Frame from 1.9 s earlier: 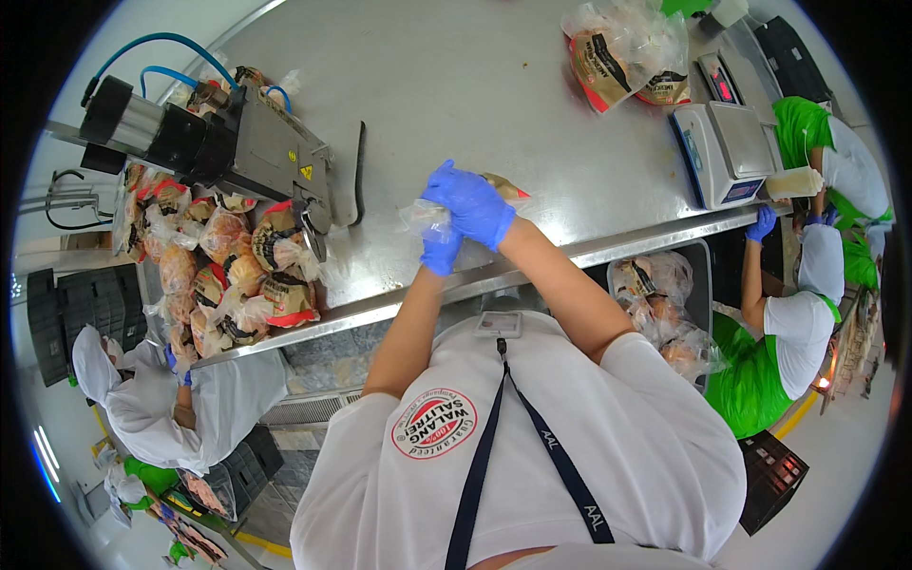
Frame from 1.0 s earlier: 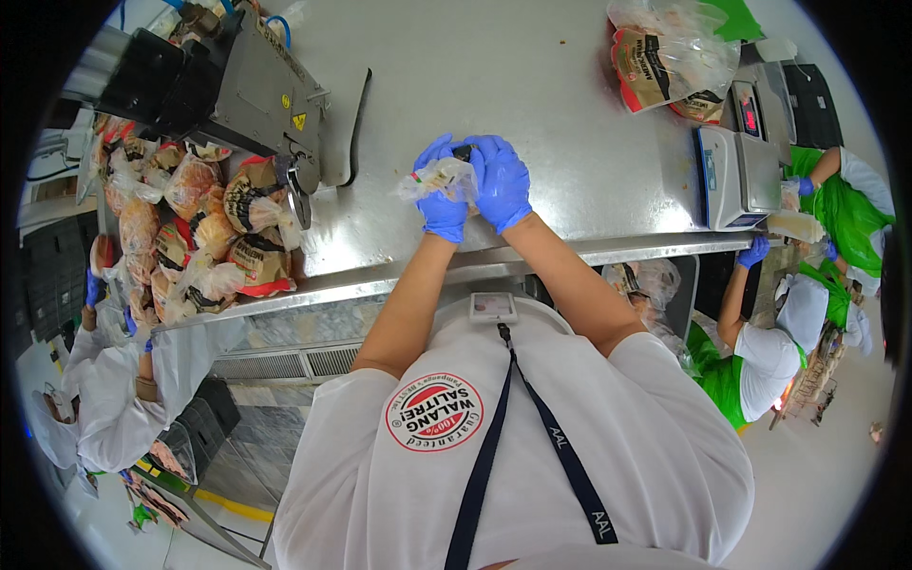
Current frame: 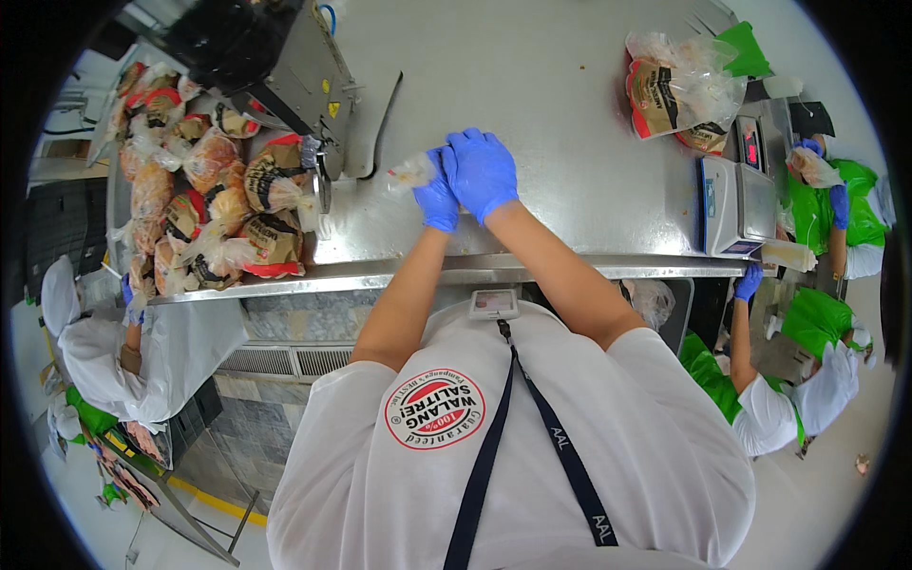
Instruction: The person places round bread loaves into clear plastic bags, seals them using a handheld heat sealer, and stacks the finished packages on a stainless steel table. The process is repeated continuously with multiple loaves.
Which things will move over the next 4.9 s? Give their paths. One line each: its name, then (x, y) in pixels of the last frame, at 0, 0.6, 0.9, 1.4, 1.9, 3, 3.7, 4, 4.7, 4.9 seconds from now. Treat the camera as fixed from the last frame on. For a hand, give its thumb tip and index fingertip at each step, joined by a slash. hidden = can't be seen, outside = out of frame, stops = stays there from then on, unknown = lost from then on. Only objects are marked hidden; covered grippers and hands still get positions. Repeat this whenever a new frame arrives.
round loaf in clear printed bag: (459, 168) (478, 150) (508, 143) (475, 161) (411, 178) (379, 160) (360, 178) (181, 203) hidden hidden
round loaf in clear printed bag: (663, 95) (663, 95) (663, 95) (663, 95) (663, 95) (663, 95) (663, 95) (663, 95) (635, 101) (553, 154)
left hand: (443, 154)/(446, 152) (398, 99)/(408, 118) (422, 92)/(423, 119) (380, 103)/(373, 130) (335, 156)/(330, 172) (334, 145)/(327, 140) (276, 176)/(275, 178) (105, 185)/(118, 175) (453, 213)/(427, 163) (526, 201)/(513, 158)
right hand: (449, 150)/(454, 131) (528, 151)/(486, 131) (510, 178)/(546, 102) (492, 194)/(520, 110) (428, 223)/(417, 94) (404, 138)/(378, 148) (386, 145)/(362, 147) (615, 118)/(622, 123) (647, 107)/(641, 103) (512, 146)/(510, 139)

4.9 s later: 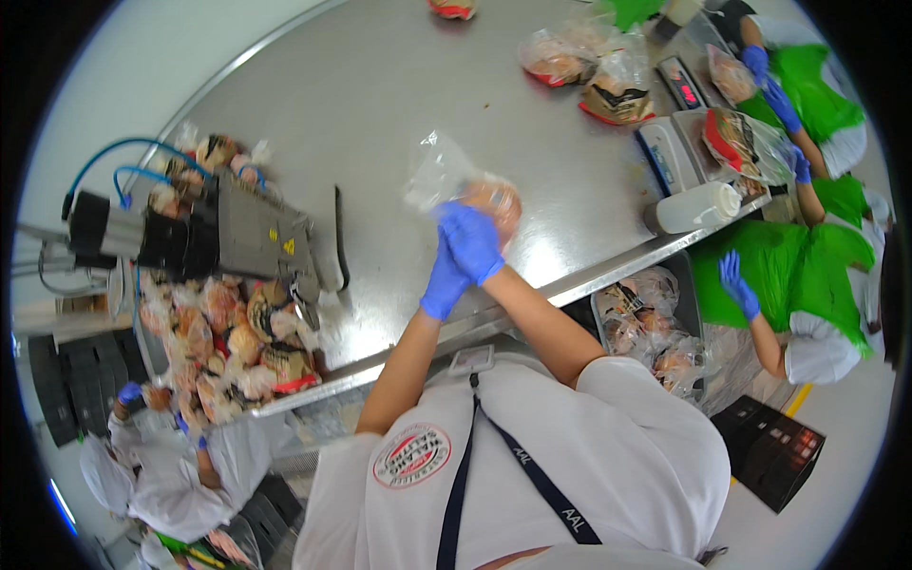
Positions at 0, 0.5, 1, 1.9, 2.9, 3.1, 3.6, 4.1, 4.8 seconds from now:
round loaf in clear printed bag: (487, 208) (458, 275) (462, 264) (445, 247) (442, 253) (439, 248) (428, 232) (412, 208) (412, 257)
left hand: (480, 259)/(457, 225) (403, 225)/(416, 218) (424, 241)/(428, 230) (412, 234)/(410, 224) (427, 244)/(415, 232) (423, 241)/(415, 232) (371, 213)/(391, 206) (320, 202)/(326, 225) (328, 274)/(326, 300)
right hand: (443, 220)/(440, 213) (451, 260)/(450, 216) (478, 245)/(474, 227) (450, 227)/(450, 212) (420, 242)/(418, 229) (421, 243)/(420, 228) (446, 250)/(419, 265) (442, 272)/(444, 193) (427, 336)/(417, 188)

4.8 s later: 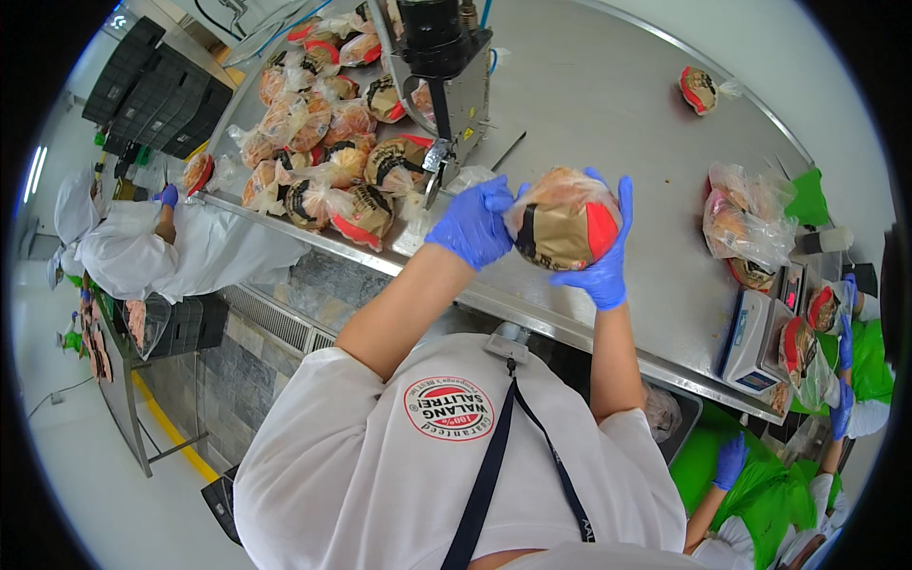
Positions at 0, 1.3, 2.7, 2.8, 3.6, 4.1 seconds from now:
round loaf in clear printed bag: (564, 222) (505, 195) (310, 74) (311, 74) hidden hidden
round loaf in clear printed bag: (732, 228) (732, 228) (732, 228) (732, 228) (630, 238) (613, 245)
left hand: (495, 176)/(481, 191) (451, 155)/(451, 152) (286, 48)/(282, 44) (283, 63)/(280, 60) (598, 271)/(608, 207) (590, 261)/(595, 217)
right hand: (551, 282)/(629, 179) (527, 176)/(506, 163) (697, 249)/(706, 261) (724, 247)/(736, 263) (640, 238)/(644, 231) (659, 238)/(654, 218)

